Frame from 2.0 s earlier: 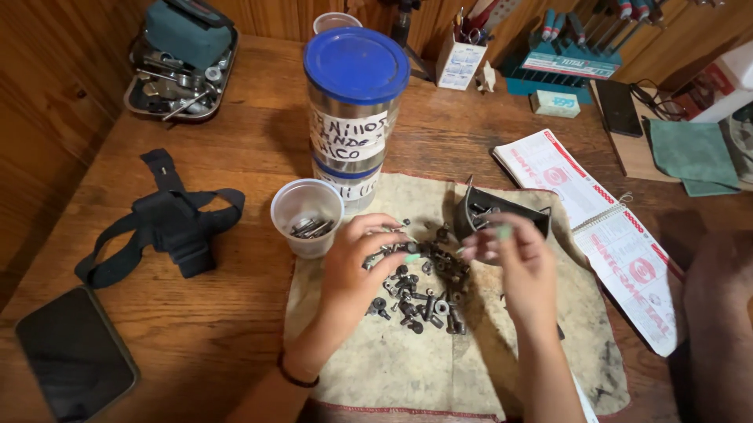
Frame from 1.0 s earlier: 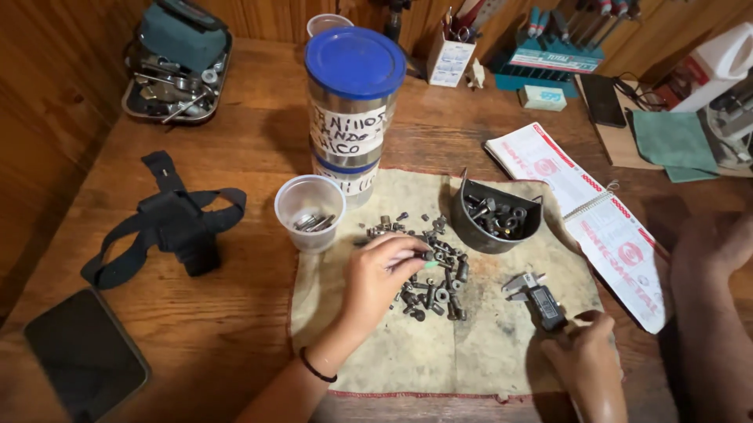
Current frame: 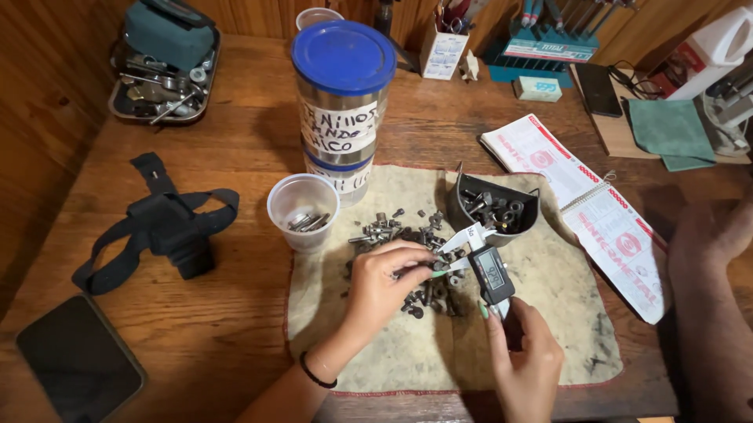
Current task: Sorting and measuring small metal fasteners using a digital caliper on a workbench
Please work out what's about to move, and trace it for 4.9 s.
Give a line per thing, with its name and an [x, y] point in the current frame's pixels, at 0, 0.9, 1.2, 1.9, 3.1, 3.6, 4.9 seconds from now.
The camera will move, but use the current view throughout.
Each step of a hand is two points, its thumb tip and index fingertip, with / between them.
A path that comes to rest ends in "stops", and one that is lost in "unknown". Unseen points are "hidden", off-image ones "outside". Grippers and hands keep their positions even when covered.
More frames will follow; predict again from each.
digital caliper: [493, 280] [486, 278] [486, 278] [488, 279] [489, 278] [491, 281] [561, 301]
left hand: [433, 270]/[436, 259] [430, 268]/[432, 255] [429, 268]/[431, 256] [431, 269]/[432, 254] [431, 268]/[432, 256] [433, 271]/[436, 253] [404, 310]/[417, 299]
right hand: [492, 317]/[507, 304] [482, 313]/[503, 301] [488, 315]/[501, 301] [486, 312]/[506, 301] [488, 312]/[505, 302] [491, 315]/[506, 302] [553, 333]/[570, 325]

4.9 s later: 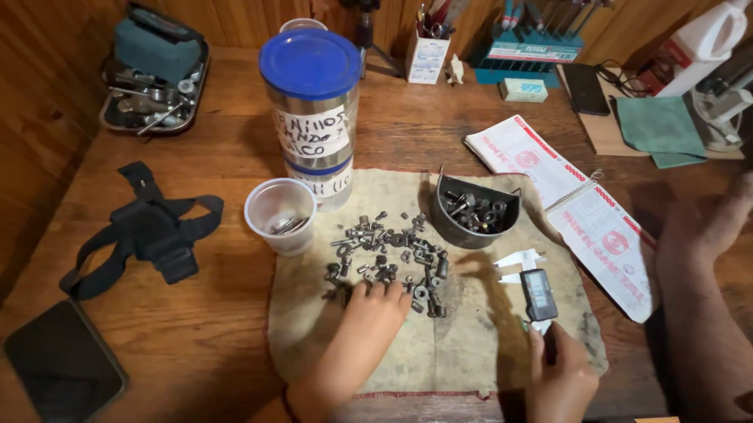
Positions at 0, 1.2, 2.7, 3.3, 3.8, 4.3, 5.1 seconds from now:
digital caliper: [539, 300] [531, 312] [530, 312] [531, 312] [525, 314] [533, 314] [518, 307]
left hand: [385, 312]/[398, 300] [492, 187]/[493, 198] [466, 213]/[490, 187] [414, 259]/[434, 243] [456, 224]/[466, 216] [465, 208]/[463, 206] [410, 292]/[416, 277]
right hand: [534, 332]/[551, 325] [526, 343]/[548, 346] [522, 341]/[549, 344] [522, 343]/[549, 345] [527, 350]/[544, 341] [542, 344]/[559, 333] [470, 233]/[465, 220]

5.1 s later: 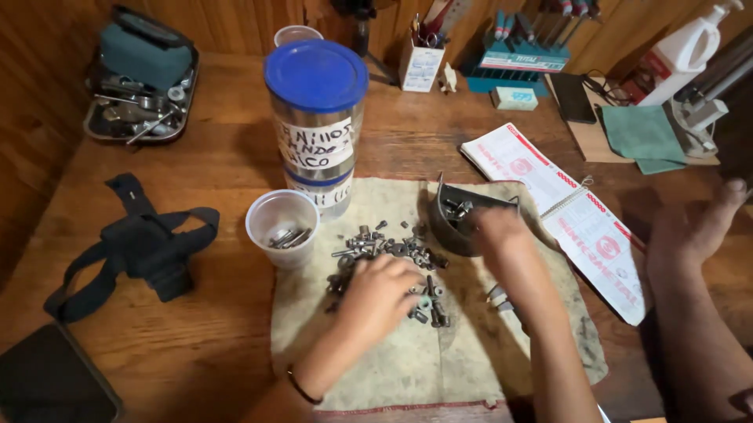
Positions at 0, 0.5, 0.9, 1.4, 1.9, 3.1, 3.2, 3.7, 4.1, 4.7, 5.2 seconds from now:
handful of dark nuts and bolts: hidden hidden [379, 242] [387, 259] [362, 244] [361, 252] [360, 250] [363, 257] [361, 250] [383, 264] [377, 259]
left hand: [417, 299]/[423, 284] [429, 295]/[440, 284] [371, 237]/[386, 231] [379, 244]/[396, 245] [351, 230]/[371, 224] [351, 230]/[372, 224] [348, 229]/[369, 222] [352, 236]/[370, 230] [347, 232]/[367, 224] [374, 239]/[387, 238] [363, 234]/[393, 232]
right hand: [475, 239]/[471, 227] [474, 214]/[477, 203] [445, 292]/[427, 282] [437, 274]/[424, 260] [399, 257]/[390, 240] [390, 287]/[387, 278] [390, 288]/[386, 276] [405, 260]/[404, 245] [395, 283]/[389, 267] [394, 255]/[394, 242] [415, 276]/[408, 264]

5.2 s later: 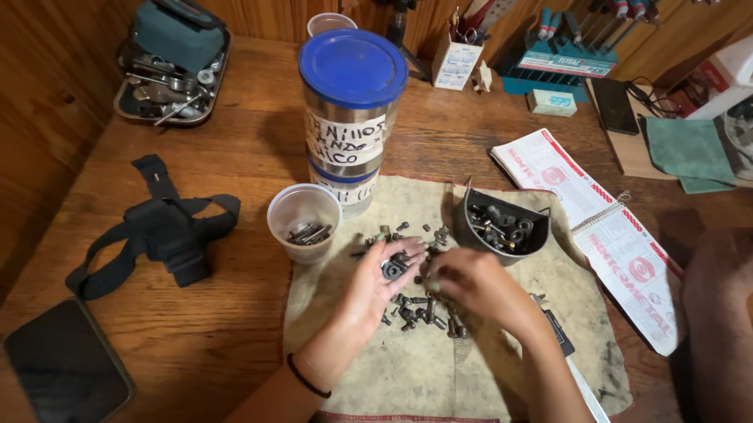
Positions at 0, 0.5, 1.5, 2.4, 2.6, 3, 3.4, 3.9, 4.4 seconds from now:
handful of dark nuts and bolts: [395, 266] [390, 263] [399, 270] [395, 265] [400, 270] [394, 264] [394, 265] [406, 277] hidden
left hand: [382, 238]/[413, 238] [379, 238]/[406, 235] [379, 245]/[401, 244] [387, 245]/[406, 244] [391, 247]/[406, 246] [385, 243]/[408, 240] [381, 241]/[404, 242] [399, 254]/[413, 252] [515, 205]/[515, 198]
right hand: [435, 287]/[428, 274] [419, 314]/[414, 287] [422, 263]/[423, 250] [430, 300]/[427, 270] [421, 281]/[418, 249] [445, 288]/[432, 277] [438, 305]/[430, 301] [440, 250]/[444, 231] [580, 206]/[570, 208]

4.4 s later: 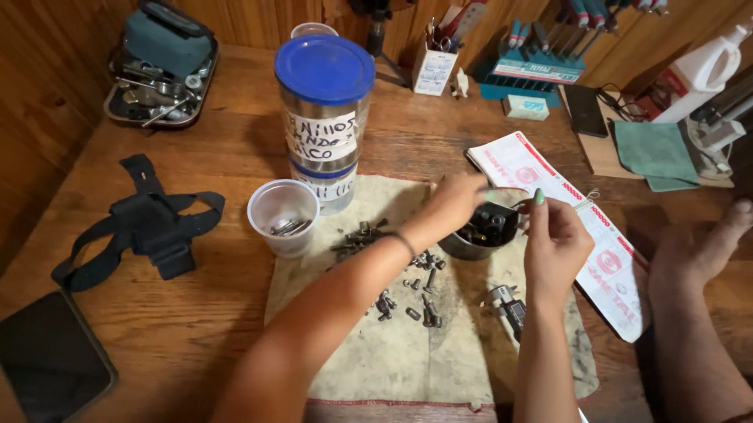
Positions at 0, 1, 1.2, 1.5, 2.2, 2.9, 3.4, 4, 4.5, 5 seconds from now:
digital caliper: [516, 322] [516, 322] [516, 322] [516, 322] [516, 322] [526, 326] [535, 322] [525, 285] [495, 290] [491, 292]
small silver-headed bolt: hidden hidden hidden hidden [408, 255] [394, 246] [403, 257] [417, 262] [423, 263] [425, 265]
left hand: [488, 203]/[488, 196] [357, 239]/[370, 224] [328, 250]/[343, 230] [327, 252]/[333, 248] [393, 260]/[395, 244] [390, 253]/[390, 240] [395, 259]/[402, 247] [409, 271]/[415, 256] stops
right hand: [539, 198]/[530, 200] [432, 299]/[428, 285] [435, 293]/[428, 277] [478, 228]/[483, 215] [402, 264]/[404, 250] [523, 363]/[549, 334] [741, 211]/[735, 195] [738, 207]/[720, 187] [686, 216]/[730, 195] [700, 207]/[729, 196]

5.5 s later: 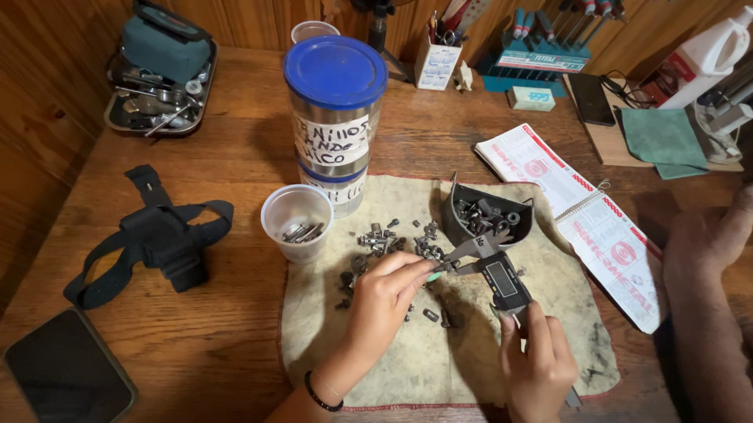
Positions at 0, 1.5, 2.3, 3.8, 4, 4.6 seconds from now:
digital caliper: [506, 286] [508, 286] [557, 312] [547, 316] stops
left hand: [428, 277]/[434, 262] [430, 277]/[435, 262] [492, 225]/[498, 232] [405, 216]/[411, 214] [401, 229]/[408, 226] [398, 232]/[404, 211]
right hand: [694, 207]/[742, 180] [699, 209]/[740, 180] [695, 213]/[723, 192] [397, 301]/[393, 279] [395, 306]/[392, 296] [433, 251]/[439, 220]

